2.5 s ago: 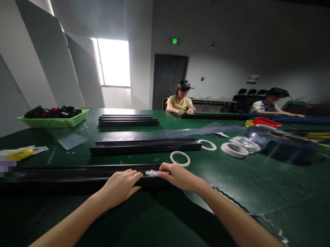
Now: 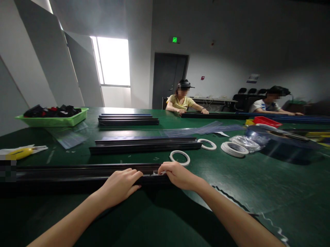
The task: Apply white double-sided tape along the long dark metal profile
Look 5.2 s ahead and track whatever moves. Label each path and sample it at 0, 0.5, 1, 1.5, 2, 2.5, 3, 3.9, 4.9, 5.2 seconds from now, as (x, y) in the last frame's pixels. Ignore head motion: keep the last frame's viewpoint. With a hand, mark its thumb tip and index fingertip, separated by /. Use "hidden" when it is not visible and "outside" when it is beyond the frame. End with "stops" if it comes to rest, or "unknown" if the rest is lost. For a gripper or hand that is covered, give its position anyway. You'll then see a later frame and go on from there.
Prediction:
white tape backing strip: (159, 173) (160, 172) (161, 171) (161, 171) (161, 170) (163, 169) (168, 168) (161, 169) stops
left hand: (139, 184)/(142, 178) (139, 184)/(142, 177) (139, 184)/(142, 178) (139, 184)/(142, 178) (139, 184)/(142, 178) (139, 183)/(141, 179) (138, 184)/(138, 180) (133, 183)/(133, 179) (135, 183)/(137, 178) (135, 183)/(137, 178)
right hand: (169, 171)/(159, 176) (165, 171)/(164, 176) (161, 170)/(163, 174) (164, 169)/(160, 173) (162, 168)/(161, 171) (162, 167)/(164, 171) (162, 168)/(165, 170) (164, 167)/(164, 170) stops

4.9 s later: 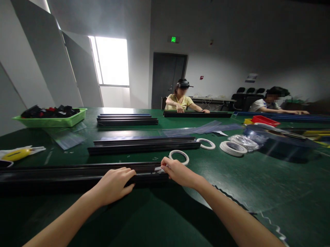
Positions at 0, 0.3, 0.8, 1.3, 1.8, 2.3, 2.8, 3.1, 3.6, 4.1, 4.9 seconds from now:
white tape backing strip: (160, 168) (160, 168) (161, 168) (162, 166) (164, 166) (166, 164) (166, 163) (168, 164) (171, 174) (172, 185) (164, 191)
right hand: (162, 166)/(162, 169) (163, 165)/(163, 167) (164, 163)/(162, 166) (164, 161)/(164, 164) (163, 162)/(165, 162) (164, 162)/(166, 161) (170, 162)/(168, 160) (166, 159)/(169, 159) (168, 161)/(170, 165) (165, 160)/(174, 174) (165, 180)/(171, 181)

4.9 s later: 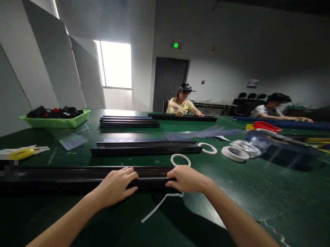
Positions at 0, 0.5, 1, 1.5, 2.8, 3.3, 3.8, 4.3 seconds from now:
long dark metal profile: (90, 180) (94, 181) (96, 181) (110, 181) (140, 180) (155, 180) (158, 180) (162, 179)
right hand: (167, 184)/(173, 185) (154, 188)/(160, 182) (161, 186)/(166, 185) (158, 189)/(167, 183) (156, 187)/(159, 184) (158, 188)/(166, 184) (157, 185)/(158, 184) (157, 183)/(158, 183)

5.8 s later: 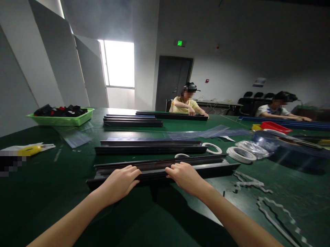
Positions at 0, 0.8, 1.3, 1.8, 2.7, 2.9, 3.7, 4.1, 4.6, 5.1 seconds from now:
long dark metal profile: (164, 171) (171, 172) (170, 175) (180, 181) (185, 174) (185, 174) (185, 175) (191, 176) (200, 178) (199, 178)
thin white tape roll: (184, 158) (184, 158) (184, 158) (184, 158) (184, 158) (182, 159) (162, 168) (170, 169) (165, 173) (160, 173)
left hand: (139, 179)/(141, 176) (138, 178)/(140, 175) (140, 181)/(142, 178) (142, 184)/(143, 181) (140, 180)/(138, 178) (141, 180)/(138, 177) (139, 181)/(139, 178) (140, 182)/(139, 178) (141, 183)/(143, 177) (144, 185)/(152, 174)
right hand: (169, 174)/(169, 174) (169, 176)/(170, 177) (172, 179)/(173, 179) (179, 186)/(180, 185) (172, 179)/(175, 174) (172, 164)/(175, 160) (159, 181)/(158, 177) (167, 181)/(169, 180) (160, 189)/(158, 181) (154, 185)/(152, 180)

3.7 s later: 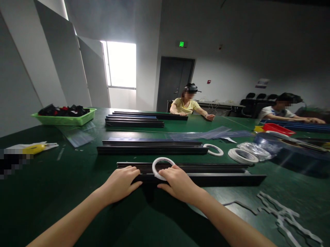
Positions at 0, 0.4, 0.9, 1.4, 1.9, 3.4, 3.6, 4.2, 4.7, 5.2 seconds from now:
long dark metal profile: (187, 176) (192, 177) (202, 179) stops
thin white tape roll: (164, 169) (172, 170) (167, 174) (162, 173) (163, 173) (160, 174) (157, 171) (160, 170) (163, 169) (165, 170)
left hand: (141, 181)/(141, 178) (142, 182)/(141, 178) (143, 183)/(145, 177) (146, 185)/(154, 174) (147, 184)/(151, 181) (143, 182)/(145, 186) (139, 178)/(140, 180) (132, 165)/(132, 168) (133, 167)/(134, 169) (137, 169)/(137, 171)
right hand: (160, 182)/(160, 177) (168, 182)/(170, 180) (161, 190)/(160, 181) (155, 186)/(154, 180) (155, 185)/(155, 179) (155, 186)/(154, 182) (155, 184)/(154, 181) (158, 179)/(157, 177) (156, 181)/(163, 181) (158, 181)/(166, 182)

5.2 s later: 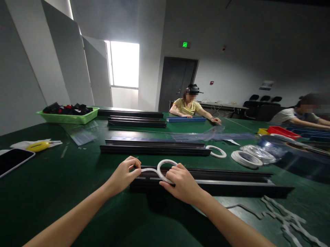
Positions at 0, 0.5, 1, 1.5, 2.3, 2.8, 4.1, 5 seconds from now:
left hand: (140, 169)/(140, 171) (134, 166)/(134, 170) (134, 172)/(132, 175) (133, 172)/(132, 176) (134, 172)/(132, 177) (134, 172)/(132, 178) (134, 171)/(132, 176) (132, 170)/(131, 174)
right hand: (161, 182)/(169, 183) (170, 171)/(164, 165) (168, 171)/(162, 172) (169, 172)/(166, 175) (172, 173)/(171, 177) (171, 174)/(172, 177) (170, 176)/(172, 178) (170, 177)/(171, 178)

